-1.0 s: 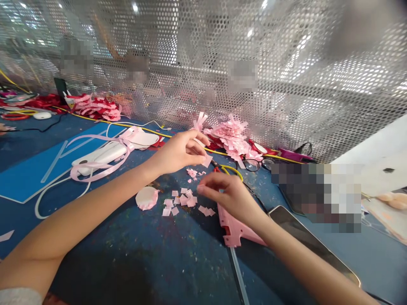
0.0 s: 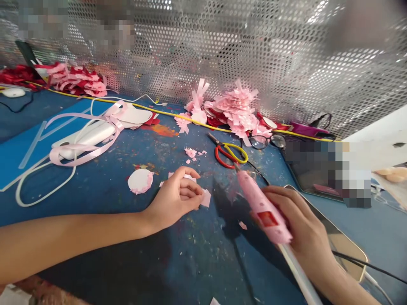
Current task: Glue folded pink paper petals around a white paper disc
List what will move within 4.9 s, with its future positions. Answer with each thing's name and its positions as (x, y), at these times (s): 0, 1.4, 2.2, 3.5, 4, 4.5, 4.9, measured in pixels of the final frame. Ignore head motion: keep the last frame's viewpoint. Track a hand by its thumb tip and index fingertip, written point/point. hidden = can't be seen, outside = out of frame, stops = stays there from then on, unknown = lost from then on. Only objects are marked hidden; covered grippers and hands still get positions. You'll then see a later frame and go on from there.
pink hot glue gun: (262, 208) (254, 228) (235, 212) stops
pink paper petal: (205, 198) (203, 194) (222, 240) (227, 241) (227, 240) (227, 248) (225, 250)
left hand: (204, 198)/(198, 180) (201, 191)/(191, 174) (220, 236)/(208, 203) (219, 245)/(215, 218) (222, 241)/(233, 253) (220, 248)/(210, 225) (218, 247)/(209, 231)
right hand: (261, 213)/(257, 199) (255, 224)/(243, 215) (243, 252)/(229, 254) (235, 245)/(250, 246) (234, 243)/(248, 248) (233, 249)/(250, 255) (234, 248)/(248, 259)

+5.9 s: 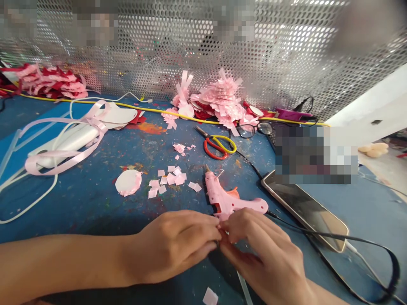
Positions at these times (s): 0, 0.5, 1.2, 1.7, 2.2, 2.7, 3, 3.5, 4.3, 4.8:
pink hot glue gun: (225, 202) (225, 202) (240, 193) (273, 175) (271, 174) (267, 175) stops
left hand: (211, 243)/(224, 241) (203, 186)/(205, 189) (184, 138)/(186, 142) (179, 138)/(187, 141) (181, 142)/(189, 147) (181, 140)/(190, 140) (183, 145)/(188, 144) (174, 138)/(178, 139) (169, 122)/(175, 123) (175, 115)/(178, 116)
right hand: (224, 228)/(231, 247) (234, 226)/(242, 233) (250, 205)/(243, 189) (274, 186)/(257, 185) (274, 181)/(257, 186) (272, 182)/(256, 187) (270, 182)/(252, 188) (269, 181)/(253, 189) (268, 182)/(249, 186) (271, 185)/(252, 189)

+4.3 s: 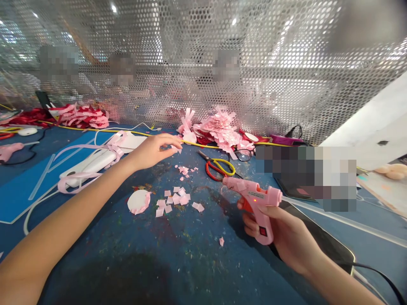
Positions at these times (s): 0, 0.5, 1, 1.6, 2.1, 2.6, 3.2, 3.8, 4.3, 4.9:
pink hot glue gun: (256, 197) (256, 196) (256, 197) (257, 197) (266, 197) (266, 195) (265, 196) (262, 196) (268, 213) (257, 227)
pink paper petal: outside outside outside outside outside outside outside outside (202, 192) (204, 194)
left hand: (175, 150)/(180, 151) (181, 148)/(183, 147) (187, 163)/(197, 139) (189, 169)/(195, 171) (222, 226)/(223, 224) unknown
right hand: (257, 202)/(244, 206) (259, 205)/(246, 209) (258, 204)/(245, 209) (258, 204)/(245, 209) (266, 206)/(251, 208) (267, 202)/(252, 203) (263, 203)/(249, 202) (259, 204)/(245, 202) (250, 218)/(252, 221) (241, 227)/(243, 225)

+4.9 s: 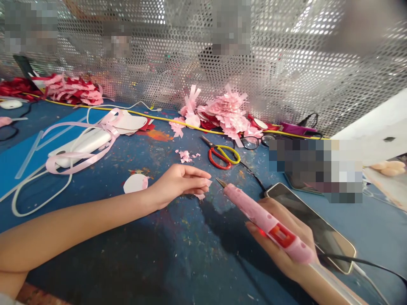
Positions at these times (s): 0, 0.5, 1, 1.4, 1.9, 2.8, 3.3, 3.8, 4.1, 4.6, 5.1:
pink hot glue gun: (267, 222) (269, 216) (264, 216) (260, 216) (246, 209) (228, 209) stops
pink paper petal: (208, 182) (207, 181) (207, 182) (208, 182) (209, 183) (231, 227) (232, 228) (234, 231) (232, 232) (230, 232) (232, 235)
left hand: (209, 182)/(210, 178) (208, 182)/(209, 179) (209, 180)/(207, 181) (208, 181)/(206, 181) (210, 182)/(207, 182) (232, 227)/(230, 228) (234, 229)/(231, 229) (225, 235)/(232, 233) (226, 229)/(229, 229) (225, 230)/(225, 231) (224, 229)/(229, 233)
right hand: (248, 219)/(250, 218) (249, 216)/(252, 218) (246, 216)/(254, 226) (244, 217)/(257, 230) (242, 214)/(245, 213) (237, 229)/(232, 229) (238, 230)/(233, 230) (240, 230)/(235, 234) (238, 232)/(234, 235) (238, 232)/(234, 236) (240, 235)/(236, 240)

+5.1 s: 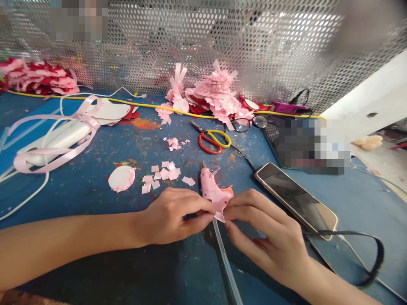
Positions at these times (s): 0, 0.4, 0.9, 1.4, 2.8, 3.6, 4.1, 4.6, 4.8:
pink paper petal: (219, 217) (217, 217) (216, 217) (216, 218) (215, 219) (171, 148) (172, 142) hidden hidden
left hand: (212, 212)/(218, 215) (209, 213)/(212, 218) (208, 213)/(214, 216) (209, 215)/(214, 220) (208, 220)/(214, 221) (171, 155)/(169, 160) (166, 143)/(170, 147) (157, 133)/(166, 139) (160, 128)/(164, 135)
right hand: (229, 216)/(224, 221) (225, 216)/(221, 220) (224, 217)/(219, 222) (222, 218)/(218, 221) (220, 221)/(220, 225) (230, 208)/(232, 213) (235, 195)/(235, 197) (238, 207)/(219, 188) (238, 205)/(219, 186)

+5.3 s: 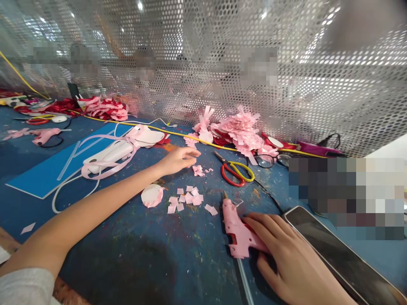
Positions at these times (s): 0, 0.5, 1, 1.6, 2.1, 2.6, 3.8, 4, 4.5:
pink hot glue gun: (240, 233) (278, 220) (266, 237) (281, 226) (281, 228) (281, 254) (242, 227) (238, 221) (238, 221)
pink paper petal: hidden hidden (242, 219) (237, 232) (228, 221) (215, 204) (224, 221) (234, 243) (235, 252)
left hand: (195, 160)/(200, 155) (219, 191)/(219, 195) (242, 221)/(243, 216) (236, 235)/(233, 234) (225, 222)/(227, 220) (218, 205)/(211, 190) (221, 218)/(214, 197) (233, 242)/(221, 211) (236, 252)/(220, 221)
right hand: (263, 248)/(241, 223) (273, 232)/(264, 229) (266, 246)/(238, 245) (288, 236)/(255, 231) (264, 227)/(266, 230) (261, 244)/(261, 241) (261, 241)/(253, 220) (255, 254)/(251, 249) (254, 273)/(237, 262)

